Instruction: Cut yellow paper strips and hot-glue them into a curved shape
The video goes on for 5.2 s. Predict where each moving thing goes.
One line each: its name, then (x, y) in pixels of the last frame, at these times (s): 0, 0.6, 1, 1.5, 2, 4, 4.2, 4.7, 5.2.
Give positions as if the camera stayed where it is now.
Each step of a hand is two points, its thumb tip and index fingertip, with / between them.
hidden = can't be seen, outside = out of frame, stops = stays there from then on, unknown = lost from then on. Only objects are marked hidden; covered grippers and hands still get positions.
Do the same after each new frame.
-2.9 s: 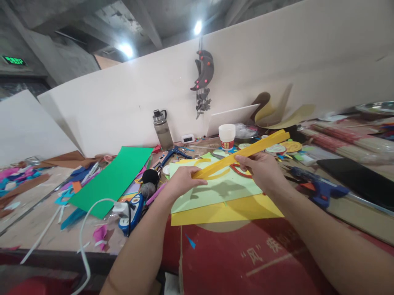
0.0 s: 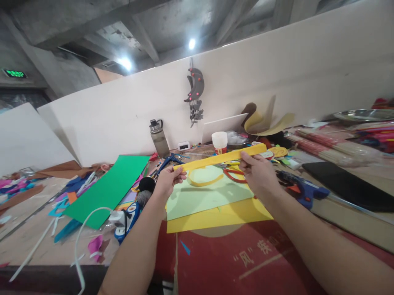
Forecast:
long yellow paper strips: (222, 158) (206, 178) (202, 176) (203, 179) (202, 182) (217, 183) (214, 181) (210, 179) (211, 182)
blue hot glue gun: (304, 188) (304, 188) (304, 188) (304, 188) (304, 188) (255, 146) (249, 154) (241, 167) (241, 173)
left hand: (183, 167)/(181, 171) (199, 195)/(200, 192) (198, 187)/(199, 187) (202, 183)/(207, 178) (200, 184)/(206, 179) (214, 192)/(219, 184) (210, 192)/(218, 185) (206, 183)/(210, 182) (209, 182)/(212, 184)
right hand: (240, 152)/(249, 159) (220, 165)/(224, 168) (221, 165)/(224, 164) (218, 169)/(222, 166) (224, 169)/(224, 165) (249, 155)/(247, 144) (242, 164)/(240, 156) (237, 176)/(237, 174) (242, 181)/(245, 180)

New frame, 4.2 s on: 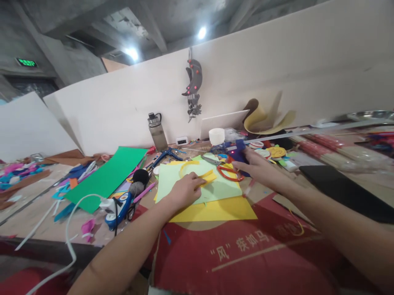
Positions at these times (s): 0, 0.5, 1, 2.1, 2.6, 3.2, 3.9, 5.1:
blue hot glue gun: (237, 153) (231, 166) (230, 171) (230, 172) (232, 172) stops
left hand: (199, 188)/(208, 182) (197, 179)/(201, 178) (199, 179)/(202, 181) stops
right hand: (231, 163)/(230, 155) (226, 175)/(227, 172) (230, 180)/(233, 179) (230, 180)/(232, 175) (232, 180)/(235, 178) (231, 179)/(234, 176) (233, 179)/(237, 181) (235, 180)/(242, 181)

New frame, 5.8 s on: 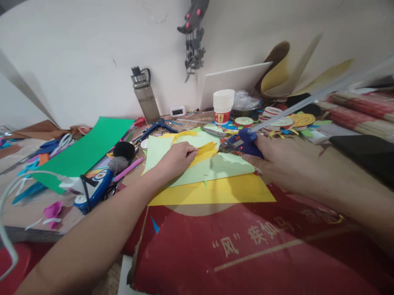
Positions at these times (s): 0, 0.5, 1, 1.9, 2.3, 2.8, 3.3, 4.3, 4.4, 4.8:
blue hot glue gun: (245, 142) (237, 145) (243, 143) (236, 144) (232, 146) (238, 144) (243, 141) (242, 142) (237, 145) (232, 146)
right hand: (244, 152)/(250, 153) (238, 155)/(242, 155) (243, 154)/(248, 155) (236, 154)/(237, 152) (231, 156)/(233, 152) (239, 153)/(242, 152) (240, 150)/(244, 151) (240, 152)/(246, 153) (239, 154)/(242, 155) (232, 155)/(233, 153)

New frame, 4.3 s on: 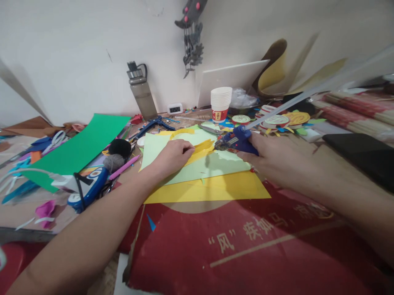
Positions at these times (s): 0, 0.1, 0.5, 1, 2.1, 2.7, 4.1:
blue hot glue gun: (239, 140) (234, 143) (228, 144) (228, 145) (223, 147) (224, 147) (232, 147)
right hand: (236, 150)/(242, 151) (235, 152)/(238, 153) (228, 153)/(230, 151) (229, 154)/(232, 154) (225, 156)/(225, 153) (225, 155)/(225, 151) (233, 156)/(237, 158)

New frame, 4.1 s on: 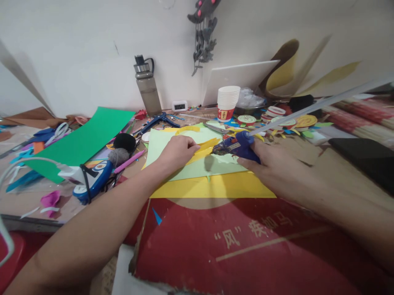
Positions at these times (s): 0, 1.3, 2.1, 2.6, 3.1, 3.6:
blue hot glue gun: (239, 145) (241, 144) (240, 143) (237, 141) (238, 145) (230, 147)
right hand: (240, 155)/(243, 156) (242, 153)/(245, 153) (241, 151)/(243, 150) (238, 151)/(239, 148) (237, 156)/(239, 155) (232, 157)/(233, 154)

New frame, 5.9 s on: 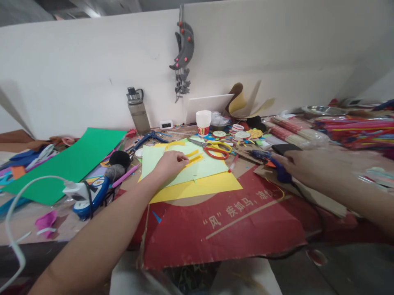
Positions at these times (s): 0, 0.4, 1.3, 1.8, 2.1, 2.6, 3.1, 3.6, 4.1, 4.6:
left hand: (188, 161)/(189, 163) (189, 164)/(191, 161) (190, 166)/(192, 165) (187, 165)/(190, 166) (186, 166)/(187, 168) (186, 165)/(187, 169) (186, 166)/(186, 169) (186, 166)/(186, 166) (186, 170)/(185, 161) (191, 162)/(187, 167)
right hand: (273, 155)/(287, 165) (213, 159)/(199, 154) (204, 164)/(195, 156) (197, 174)/(193, 161) (193, 175)/(189, 162) (195, 170)/(192, 159) (192, 174)/(191, 161) (190, 173)/(187, 163) (205, 147)/(205, 140) (200, 153)/(201, 151)

